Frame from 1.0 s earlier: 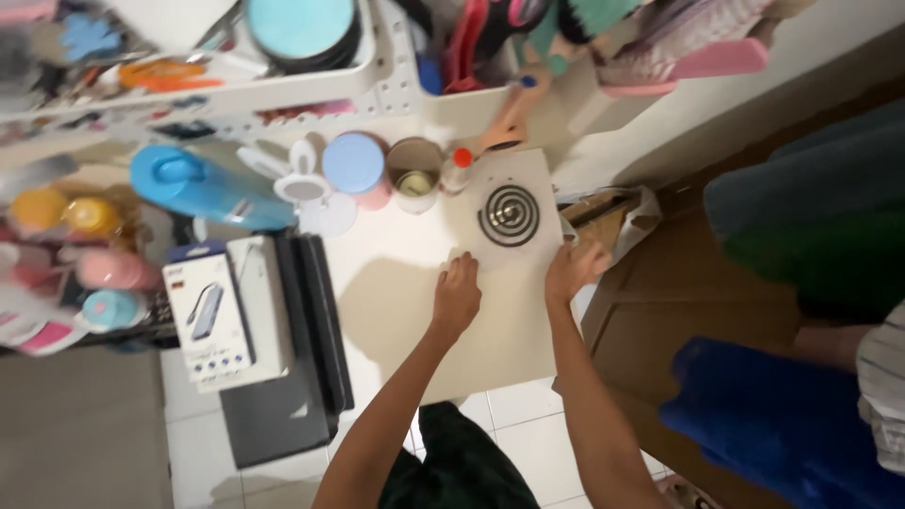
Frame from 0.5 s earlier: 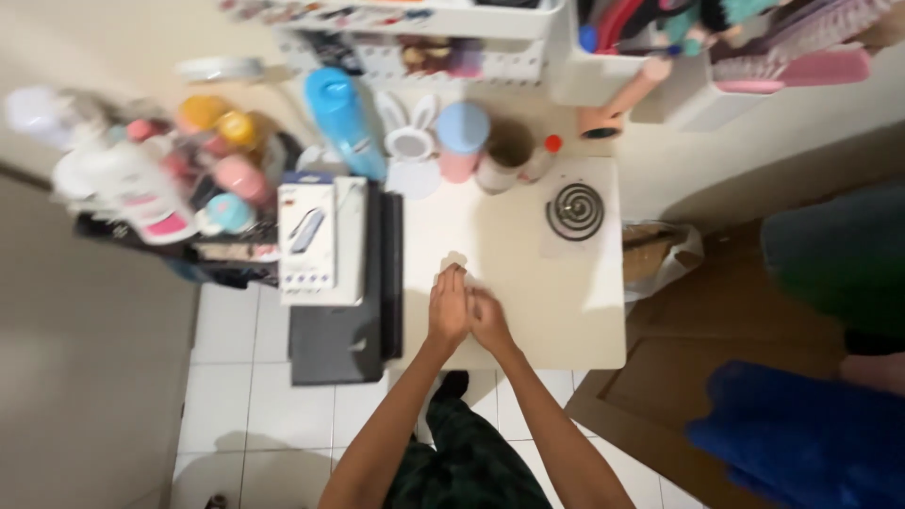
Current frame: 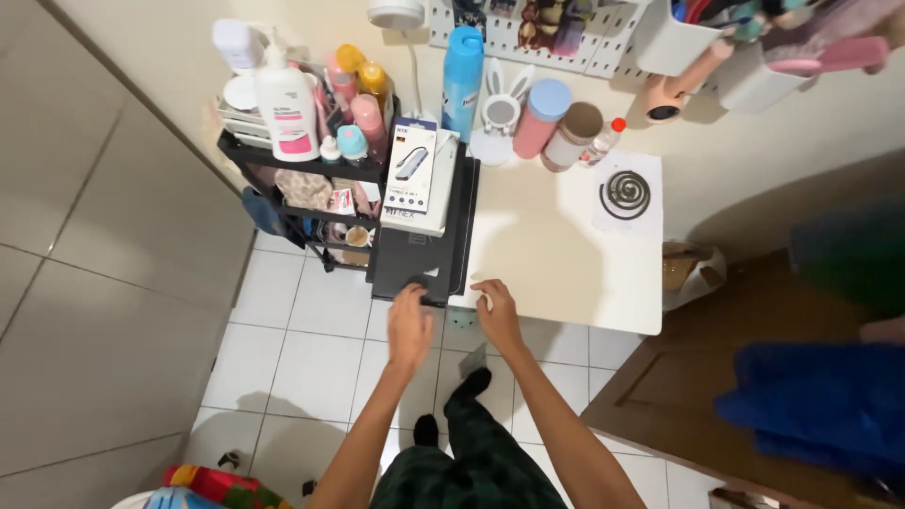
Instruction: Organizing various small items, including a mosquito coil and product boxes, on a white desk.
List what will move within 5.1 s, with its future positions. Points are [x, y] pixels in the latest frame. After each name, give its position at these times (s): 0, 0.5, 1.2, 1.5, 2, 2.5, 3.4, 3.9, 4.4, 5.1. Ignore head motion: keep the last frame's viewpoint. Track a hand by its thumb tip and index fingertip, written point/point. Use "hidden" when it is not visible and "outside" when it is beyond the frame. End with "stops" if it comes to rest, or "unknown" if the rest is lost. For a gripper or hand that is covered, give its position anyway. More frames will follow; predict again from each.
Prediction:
left hand: [427, 311]/[427, 292] [378, 314]/[347, 283] [332, 310]/[291, 282] [367, 302]/[339, 272] [508, 295]/[496, 255] [585, 319]/[580, 287] [396, 303]/[371, 273] [333, 315]/[292, 287] [437, 292]/[412, 259] [576, 299]/[563, 258]
right hand: [484, 297]/[474, 288] [421, 313]/[420, 272] [383, 296]/[374, 252] [414, 296]/[410, 251] [557, 307]/[579, 264] [628, 342]/[663, 304] [455, 302]/[457, 254] [386, 307]/[376, 258] [484, 301]/[491, 252] [588, 312]/[614, 267]

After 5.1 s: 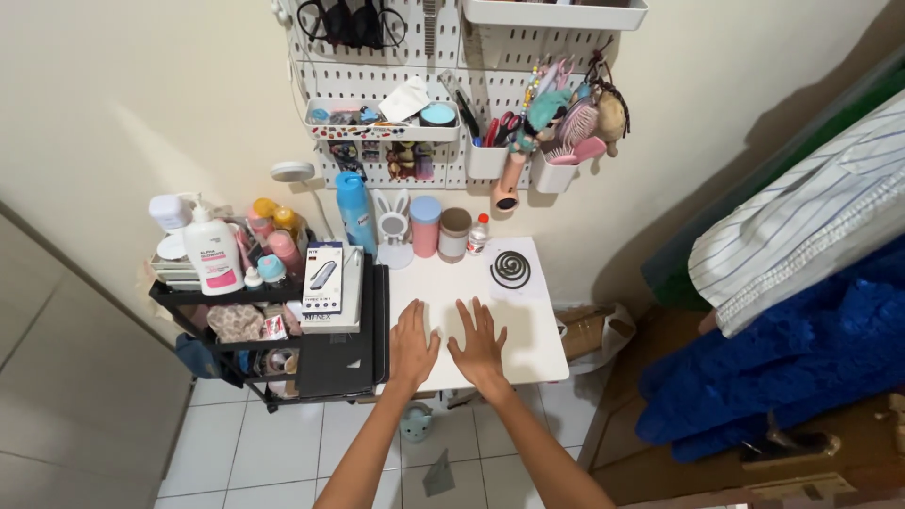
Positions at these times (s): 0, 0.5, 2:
left hand: [436, 332]/[419, 301] [379, 344]/[359, 315] [393, 344]/[376, 313]
right hand: [450, 342]/[459, 301] [406, 346]/[411, 305] [414, 341]/[422, 300]

